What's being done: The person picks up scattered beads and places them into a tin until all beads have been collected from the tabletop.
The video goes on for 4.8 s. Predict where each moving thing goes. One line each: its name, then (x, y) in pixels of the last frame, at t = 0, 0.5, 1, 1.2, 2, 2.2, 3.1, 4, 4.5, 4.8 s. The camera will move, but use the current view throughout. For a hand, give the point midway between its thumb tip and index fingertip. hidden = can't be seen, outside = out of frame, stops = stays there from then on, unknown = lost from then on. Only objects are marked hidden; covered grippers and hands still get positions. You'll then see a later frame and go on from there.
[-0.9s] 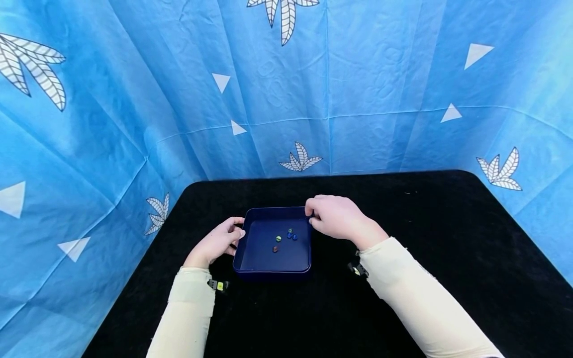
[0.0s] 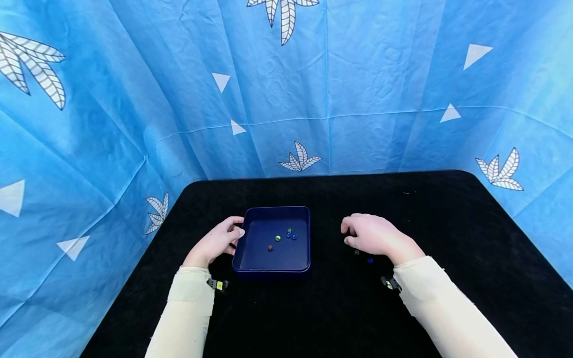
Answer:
small blue glass bead: hidden hidden hidden hidden hidden hidden hidden (291, 235) (293, 243) (279, 240)
right hand: (343, 239) (349, 253) (355, 252) (355, 252) (357, 248) (356, 245) (327, 239) (294, 235) (295, 235) (307, 234)

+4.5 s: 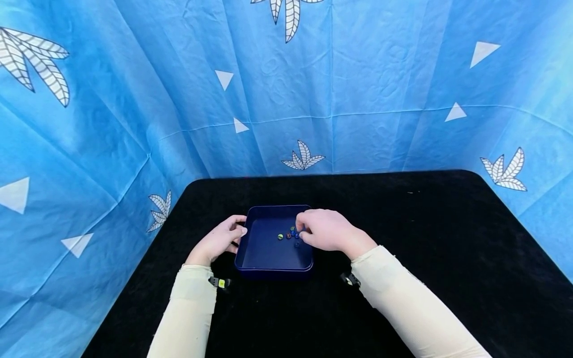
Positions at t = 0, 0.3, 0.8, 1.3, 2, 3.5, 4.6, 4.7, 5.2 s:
small blue glass bead: (296, 242) (283, 237) stops
amber glass bead: (356, 249) (356, 249) (356, 249) hidden hidden (353, 248) (352, 246) (352, 245) (337, 242)
right hand: (298, 234) (310, 233) (346, 235) (347, 248) (351, 251) (354, 250) (353, 249) (353, 248) (337, 242)

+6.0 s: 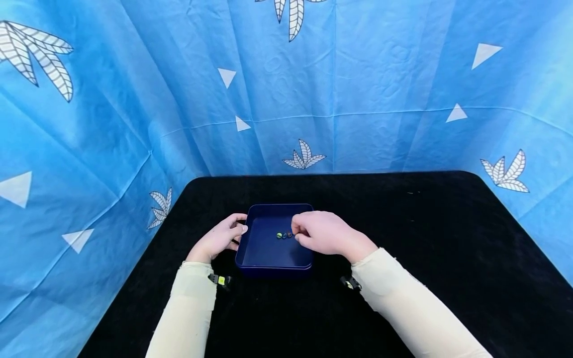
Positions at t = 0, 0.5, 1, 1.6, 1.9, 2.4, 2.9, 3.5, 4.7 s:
right hand: (295, 237) (294, 236) (310, 235) (353, 235) (371, 236) (372, 242) (375, 248) (375, 247) (321, 230)

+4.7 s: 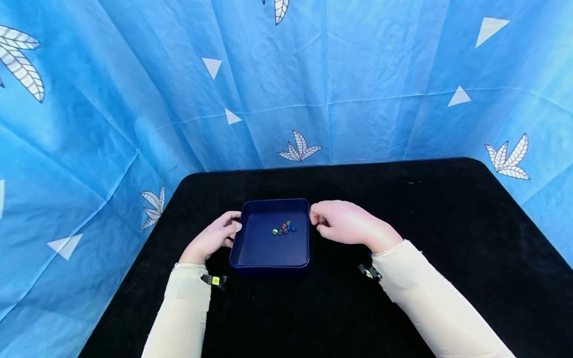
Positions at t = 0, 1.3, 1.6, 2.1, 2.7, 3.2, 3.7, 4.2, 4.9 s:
dark blue glass bead: (371, 255) (371, 255) (371, 255) (371, 255) hidden hidden hidden hidden (318, 226)
right hand: (316, 227) (272, 218) (305, 214) (363, 229) (367, 252) (371, 253) (369, 248) (361, 239) (317, 225)

